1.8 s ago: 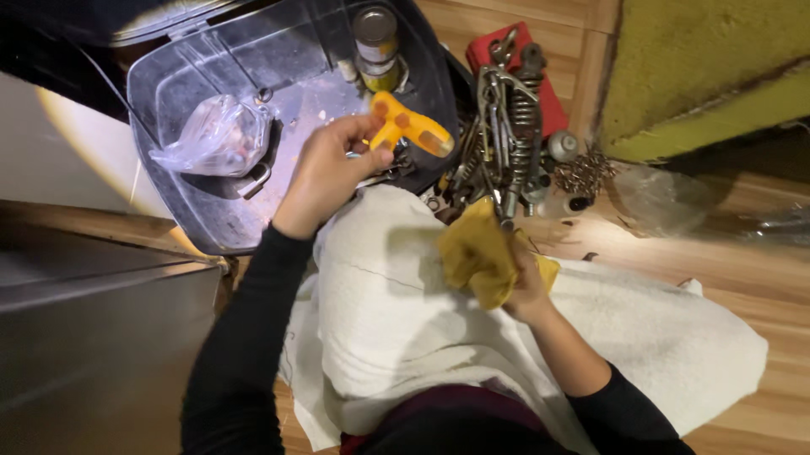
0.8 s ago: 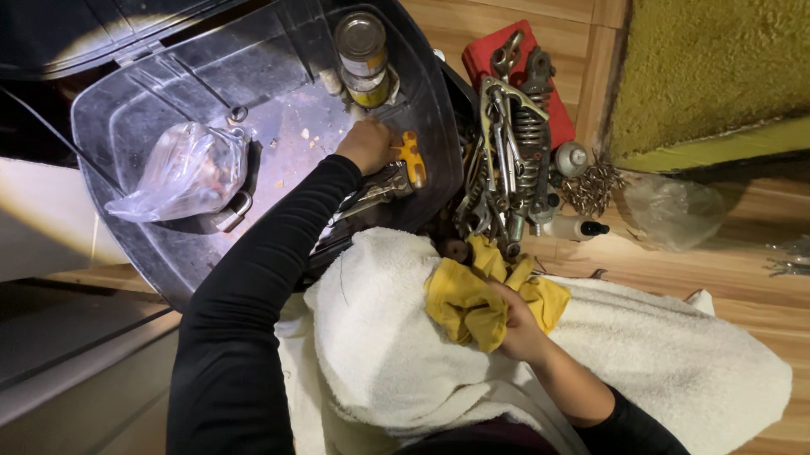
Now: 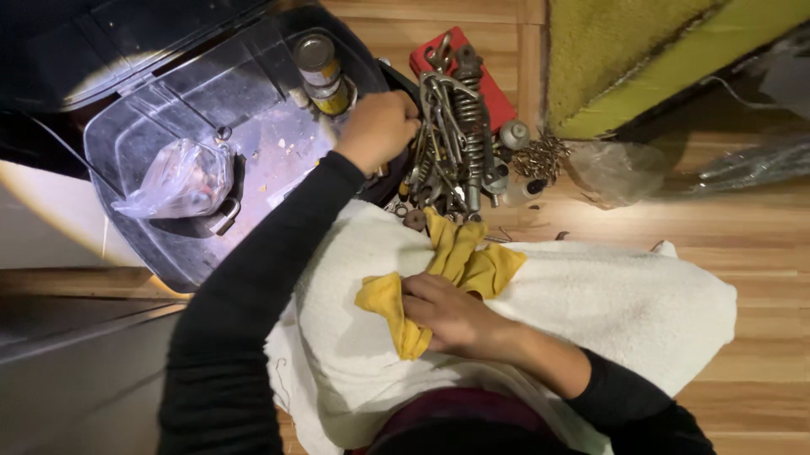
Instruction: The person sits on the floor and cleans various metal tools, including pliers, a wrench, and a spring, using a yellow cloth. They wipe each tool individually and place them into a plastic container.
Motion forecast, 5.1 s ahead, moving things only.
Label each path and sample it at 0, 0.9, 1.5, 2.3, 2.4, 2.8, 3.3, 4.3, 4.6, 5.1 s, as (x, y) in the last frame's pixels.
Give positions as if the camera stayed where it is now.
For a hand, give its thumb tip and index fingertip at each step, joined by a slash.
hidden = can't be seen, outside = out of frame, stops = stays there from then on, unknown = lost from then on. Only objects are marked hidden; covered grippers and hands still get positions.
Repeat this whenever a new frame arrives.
yellow cloth: (437, 272) (439, 299) stops
metal locking pliers: (434, 99) (438, 99) (466, 108) (533, 148) (542, 138) (530, 168) (518, 166) (518, 193) (517, 192) (506, 188)
small clear spray bottle with black cap: (526, 188) (526, 188) (547, 176) (604, 225) (587, 235) (550, 237) (550, 226) (550, 211) (547, 211) (535, 220)
left hand: (415, 123)/(411, 117) (436, 115)/(411, 114) (453, 140)/(463, 124) (492, 165)/(498, 161) (492, 164)/(501, 165) (500, 174)/(511, 172) (513, 173)/(518, 176) (522, 202)/(522, 189) (519, 198)/(523, 182) (517, 189)/(519, 174)
right hand: (417, 346)/(402, 310) (540, 203)/(562, 159) (538, 180)/(560, 151) (632, 218)/(619, 160) (609, 227)/(593, 176) (559, 230)/(542, 169) (577, 194)/(579, 149) (549, 188)/(572, 162) (546, 190)/(569, 163) (530, 203)/(550, 181)

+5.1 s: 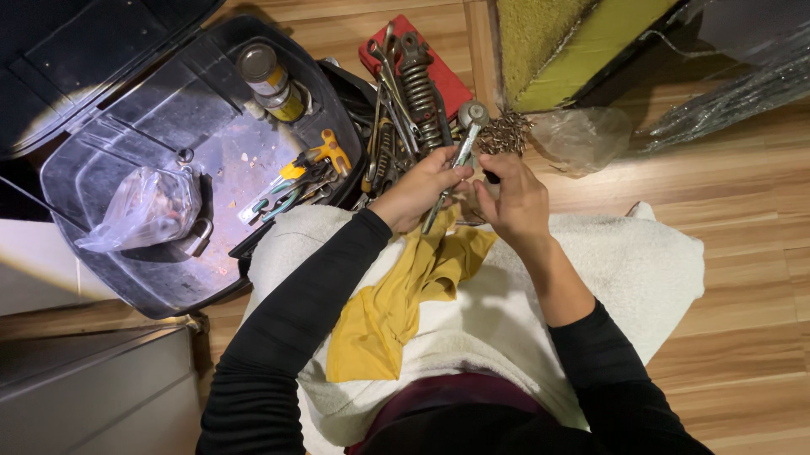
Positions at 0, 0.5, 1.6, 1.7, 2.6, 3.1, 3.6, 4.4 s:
yellow cloth: (404, 288) (404, 288) (404, 288) (404, 288) (475, 210) (476, 228) (479, 220) (485, 213)
metal locking pliers: (454, 169) (448, 167) (436, 162) (431, 160) (457, 164) (470, 192) (482, 191) (485, 219)
small clear spray bottle with black cap: (478, 196) (477, 196) (493, 171) (491, 170) hidden hidden hidden (491, 164)
left hand: (466, 169)/(469, 154) (454, 164)/(457, 146) (446, 155)/(452, 143) (441, 153)/(447, 141) (460, 198)/(456, 154) (474, 214)/(474, 185) (479, 200)/(477, 187) (491, 242)/(507, 191)
right hand: (477, 181)/(487, 155) (475, 188)/(485, 161) (490, 168)/(499, 145) (486, 176)/(494, 151) (495, 180)/(499, 157) (490, 179)/(489, 167) (492, 180)/(492, 159) (513, 172)/(499, 168)

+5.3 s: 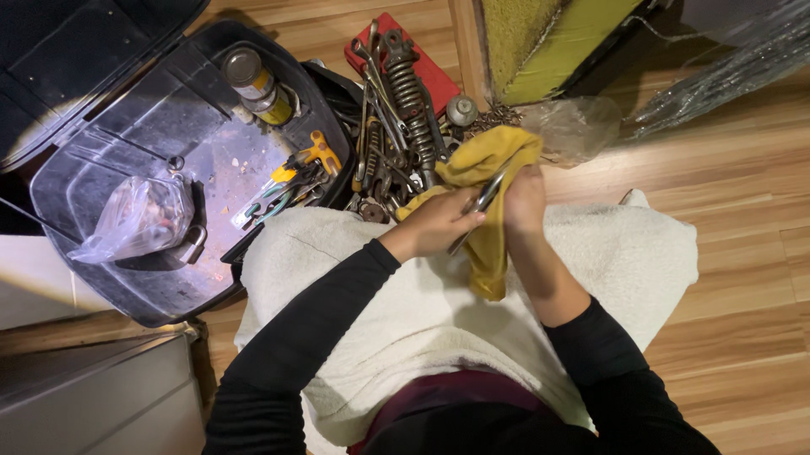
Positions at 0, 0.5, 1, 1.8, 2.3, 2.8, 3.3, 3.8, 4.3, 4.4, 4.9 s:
yellow cloth: (485, 190) (493, 184) (492, 192) (460, 221) (453, 230) (441, 235) (446, 240) (450, 239) (451, 236) (448, 233) (440, 233)
metal locking pliers: (485, 200) (489, 196) (495, 183) (466, 187) (442, 188) (428, 160) (427, 163) (435, 158) (441, 161) (436, 163) (407, 153)
left hand: (481, 216)/(479, 207) (472, 199)/(487, 208) (482, 229)/(482, 224) (454, 164)/(457, 147) (425, 143)/(457, 148) (408, 131)/(441, 131) (405, 130)/(438, 132) (429, 146)/(450, 143) (428, 143)/(455, 147) (421, 139)/(450, 145) (375, 120)/(408, 119)
right hand: (513, 158)/(497, 148) (498, 166)/(485, 154) (516, 155)/(487, 151) (477, 182)/(456, 181) (454, 196)/(424, 189) (447, 198)/(430, 203) (444, 199)/(426, 195) (441, 202)/(435, 171) (446, 195)/(429, 185) (444, 201)/(425, 187) (432, 213)/(419, 206)

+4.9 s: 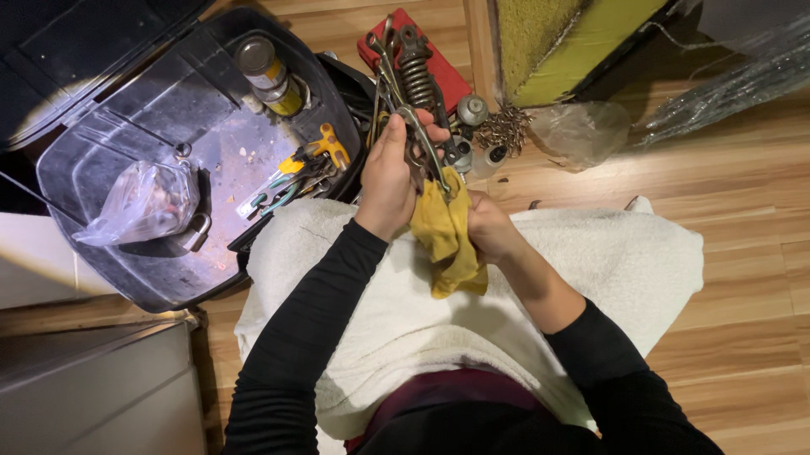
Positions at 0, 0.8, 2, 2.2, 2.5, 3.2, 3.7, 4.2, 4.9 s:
yellow cloth: (449, 234) (436, 275) (449, 298) stops
metal locking pliers: (424, 152) (377, 164) (337, 181) (316, 203) (308, 201) (315, 194) (320, 189) stops
left hand: (393, 117)/(426, 118) (330, 112)/(364, 114) (342, 168)/(346, 160) (340, 173)/(347, 167) (336, 172)/(339, 166) (343, 97)/(340, 81) (388, 104)/(400, 90) (368, 103)/(375, 87) (433, 168)/(438, 154)
right hand: (444, 213)/(430, 206) (444, 321)/(427, 319) (418, 179)/(410, 178) (419, 176)/(410, 174) (420, 177)/(411, 175) (459, 153)/(453, 146) (423, 112)/(419, 99) (411, 112)/(413, 92) (467, 162)/(461, 147)

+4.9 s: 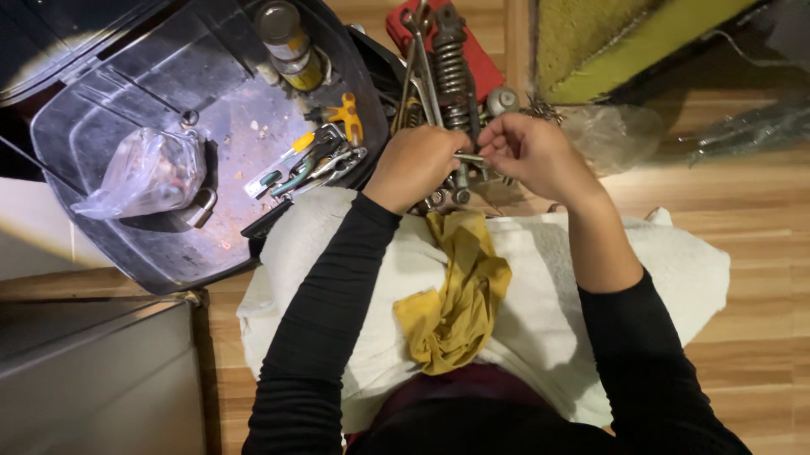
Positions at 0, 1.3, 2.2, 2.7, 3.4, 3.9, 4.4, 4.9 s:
small clear spray bottle with black cap: hidden (531, 188) (517, 195) (510, 202) (514, 176) (517, 184) stops
L-shaped metal wrench: (468, 158) (484, 144) (477, 146) (474, 139) (472, 141) stops
left hand: (457, 163)/(463, 149) (476, 165)/(490, 138) (472, 157)/(491, 133) (467, 152)/(484, 126) (471, 150)/(484, 124) (476, 168)/(484, 130) stops
right hand: (492, 159)/(487, 143) (517, 193)/(561, 131) (496, 197)/(522, 155) (489, 207)/(510, 166) (515, 171)/(522, 157) (515, 177)/(529, 155) (485, 214)/(487, 211) (489, 268)/(486, 256)

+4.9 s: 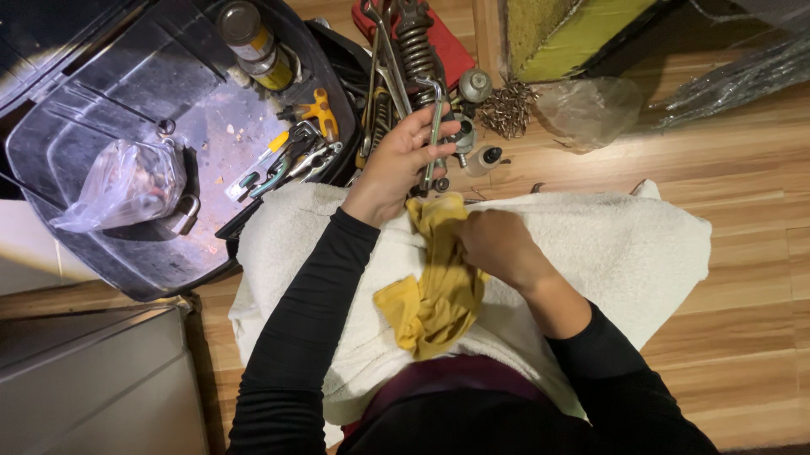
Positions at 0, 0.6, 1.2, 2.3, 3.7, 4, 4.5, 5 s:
yellow cloth: (438, 281) (482, 195) (485, 194) (460, 212) (452, 211) (482, 179) (484, 195) (488, 196)
L-shaped metal wrench: (435, 125) (447, 125) (489, 161) (459, 153) (440, 123) (451, 137) (485, 166) (490, 164)
left hand: (443, 148)/(445, 106) (447, 162)/(453, 102) (481, 190)/(482, 126) (452, 127)/(465, 126) (441, 122)/(458, 117) (456, 140)/(465, 137) (481, 181)/(478, 193) (478, 180)/(478, 191)
right hand: (465, 246)/(461, 235) (510, 161)/(512, 142) (484, 164)/(478, 147) (465, 172)/(439, 173) (454, 174)/(438, 172) (498, 149)/(478, 134) (489, 156)/(478, 154) (505, 147)/(487, 143)

